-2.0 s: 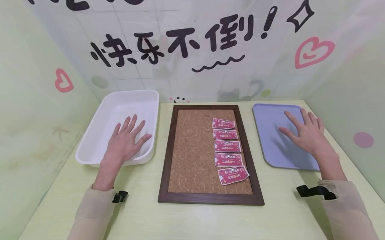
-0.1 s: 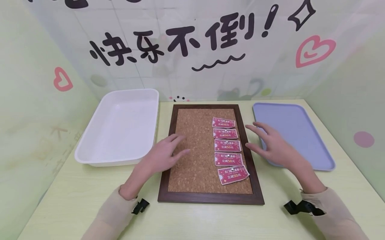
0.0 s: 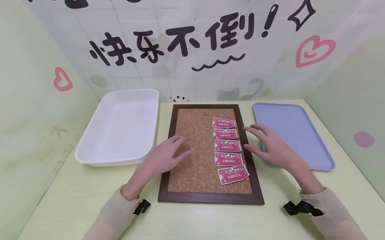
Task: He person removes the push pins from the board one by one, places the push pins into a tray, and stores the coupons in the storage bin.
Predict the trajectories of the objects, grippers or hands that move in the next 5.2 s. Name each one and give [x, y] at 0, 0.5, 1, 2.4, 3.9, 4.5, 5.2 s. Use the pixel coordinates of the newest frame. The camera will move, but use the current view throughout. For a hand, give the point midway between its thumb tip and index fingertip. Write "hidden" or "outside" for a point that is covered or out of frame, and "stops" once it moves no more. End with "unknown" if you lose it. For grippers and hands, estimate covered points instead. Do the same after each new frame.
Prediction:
silver push pin: [233, 169] [233, 169] [233, 169] [232, 169] [232, 169] [232, 167] [242, 152]
left hand: [191, 145] [200, 154] [209, 164] [220, 173] [219, 173] [220, 173] [219, 169]
right hand: [247, 138] [241, 148] [236, 159] [235, 170] [235, 171] [236, 170] [245, 155]

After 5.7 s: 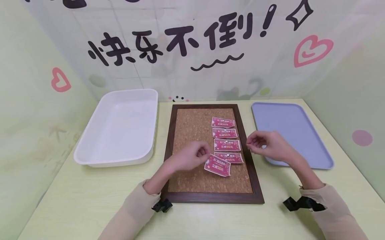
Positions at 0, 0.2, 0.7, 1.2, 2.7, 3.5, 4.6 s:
pink coupon: [218, 166] [214, 161] [200, 145] [182, 133] [132, 126] [130, 131] [133, 134]
silver push pin: [247, 145] [250, 141] [259, 132] [271, 128] [291, 131] stops
left hand: [210, 157] [205, 152] [189, 139] [169, 129] [120, 127] [119, 133] [122, 127]
right hand: [250, 148] [253, 143] [262, 135] [273, 129] [294, 131] [299, 134] [300, 127]

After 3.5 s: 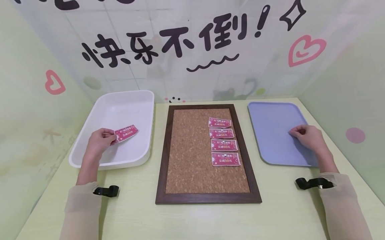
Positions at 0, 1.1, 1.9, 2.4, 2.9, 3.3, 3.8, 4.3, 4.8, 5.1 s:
left hand: [115, 135] [118, 129] [134, 124] [157, 127] [178, 137] [190, 142] [204, 147] [210, 149] [214, 153] [215, 154]
right hand: [294, 133] [296, 126] [283, 121] [270, 123] [254, 128] [241, 137] [231, 148] [227, 156] stops

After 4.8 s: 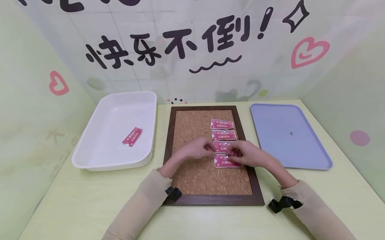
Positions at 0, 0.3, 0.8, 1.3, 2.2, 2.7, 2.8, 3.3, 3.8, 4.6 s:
pink coupon: [227, 161] [228, 161] [227, 161] [227, 161] [228, 161] [222, 154] [220, 152] [210, 144] [199, 137] [166, 123]
silver push pin: [227, 157] [228, 157] [227, 156] [227, 156] [229, 155] [236, 144] [239, 141] [248, 135] [258, 131] [278, 126]
left hand: [217, 154] [218, 155] [218, 156] [217, 156] [217, 156] [212, 149] [210, 148] [200, 139] [188, 133] [153, 124]
right hand: [230, 158] [230, 158] [230, 158] [230, 158] [232, 156] [239, 145] [242, 143] [250, 137] [261, 132] [281, 128]

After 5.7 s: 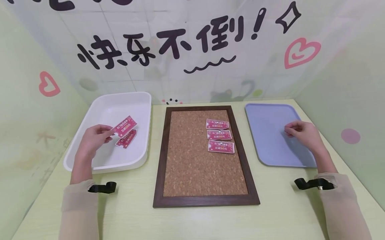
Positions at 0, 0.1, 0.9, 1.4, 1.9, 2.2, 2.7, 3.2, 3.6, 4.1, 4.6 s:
pink coupon: [124, 127] [124, 127] [123, 135] [125, 137] stops
left hand: [113, 130] [111, 131] [111, 137] [111, 136] [111, 130] [116, 126] [130, 123] [151, 127] [165, 132] [181, 133] [198, 135]
right hand: [289, 129] [290, 129] [294, 134] [294, 134] [296, 129] [294, 126] [287, 123] [278, 123] [266, 126] [250, 131] [235, 136]

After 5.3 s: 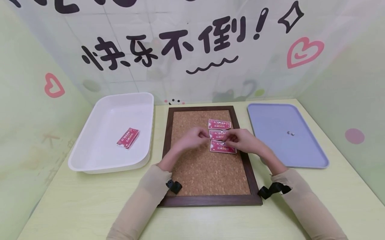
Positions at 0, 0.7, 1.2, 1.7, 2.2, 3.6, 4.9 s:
pink coupon: [223, 147] [223, 147] [223, 148] [223, 148] [223, 148] [215, 142] [182, 128]
silver push pin: [223, 143] [223, 143] [223, 143] [223, 143] [223, 143] [226, 139] [251, 126]
left hand: [209, 139] [212, 144] [212, 145] [213, 146] [213, 146] [205, 140] [169, 129]
right hand: [226, 143] [226, 143] [225, 144] [224, 144] [225, 144] [228, 141] [252, 127]

